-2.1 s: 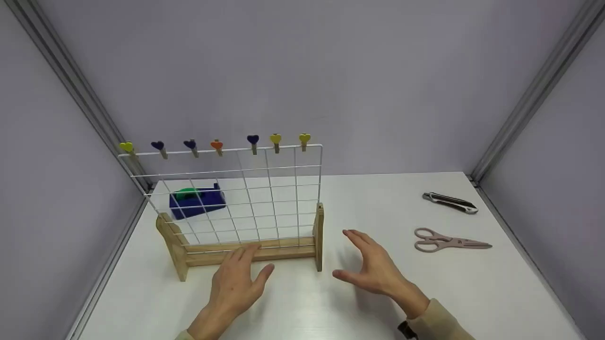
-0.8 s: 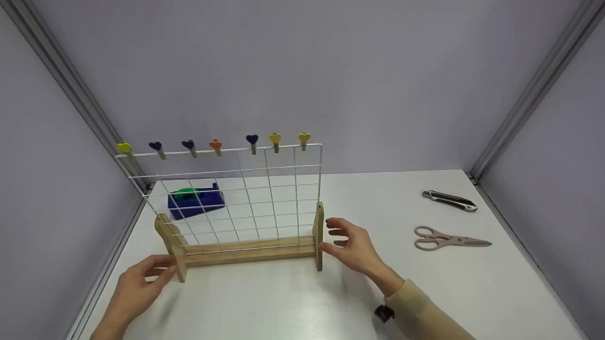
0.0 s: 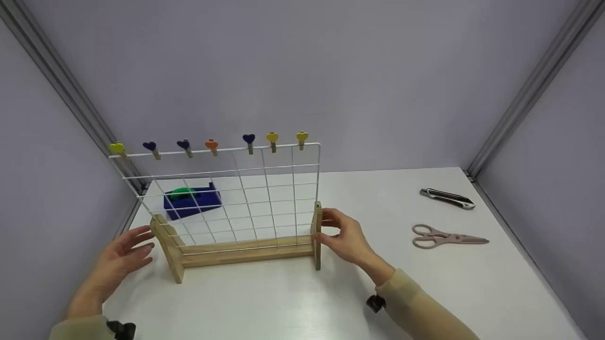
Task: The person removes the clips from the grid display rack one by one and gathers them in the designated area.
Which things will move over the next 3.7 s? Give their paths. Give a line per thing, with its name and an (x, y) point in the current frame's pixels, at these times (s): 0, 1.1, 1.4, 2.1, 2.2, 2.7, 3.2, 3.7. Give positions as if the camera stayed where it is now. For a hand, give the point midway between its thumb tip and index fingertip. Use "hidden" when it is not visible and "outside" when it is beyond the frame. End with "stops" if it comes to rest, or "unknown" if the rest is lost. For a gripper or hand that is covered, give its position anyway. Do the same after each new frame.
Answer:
white wire grid rack with wooden stand: (238, 206) (238, 206) (238, 206) (247, 205) (247, 206) (254, 205) (265, 205) (283, 205)
yellow heart clip: (119, 150) (120, 151) (119, 151) (130, 152) (131, 152) (142, 152) (155, 153) (180, 151)
dark blue heart clip: (152, 149) (152, 150) (152, 150) (163, 149) (164, 150) (175, 150) (189, 150) (213, 149)
dark blue heart clip: (185, 147) (186, 147) (186, 147) (197, 148) (198, 148) (208, 148) (222, 148) (246, 146)
orange heart clip: (213, 147) (214, 147) (213, 147) (224, 147) (225, 147) (235, 147) (249, 147) (273, 146)
left hand: (157, 234) (169, 232) (169, 231) (178, 233) (179, 233) (186, 233) (194, 233) (210, 234)
right hand: (315, 222) (314, 219) (314, 219) (322, 219) (323, 219) (330, 219) (339, 218) (354, 218)

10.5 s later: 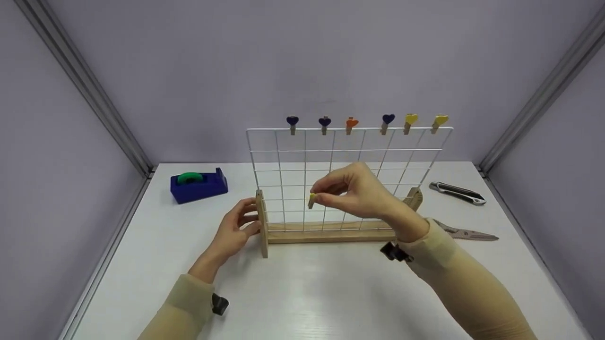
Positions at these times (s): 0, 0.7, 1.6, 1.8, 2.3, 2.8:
yellow heart clip: (312, 200) (309, 253) (306, 264) stops
right hand: (314, 197) (309, 249) (306, 258) (308, 257) (311, 255) (318, 224)

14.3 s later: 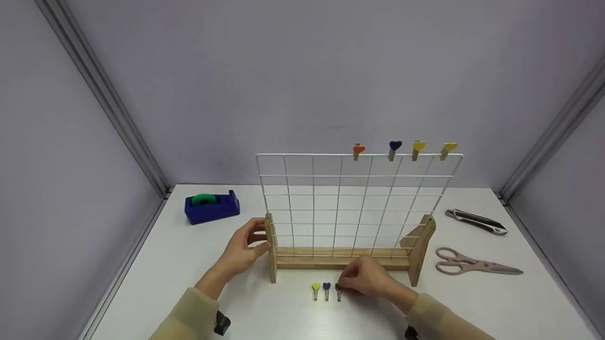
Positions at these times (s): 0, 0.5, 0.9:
right hand: (339, 280) (352, 261) (360, 234)

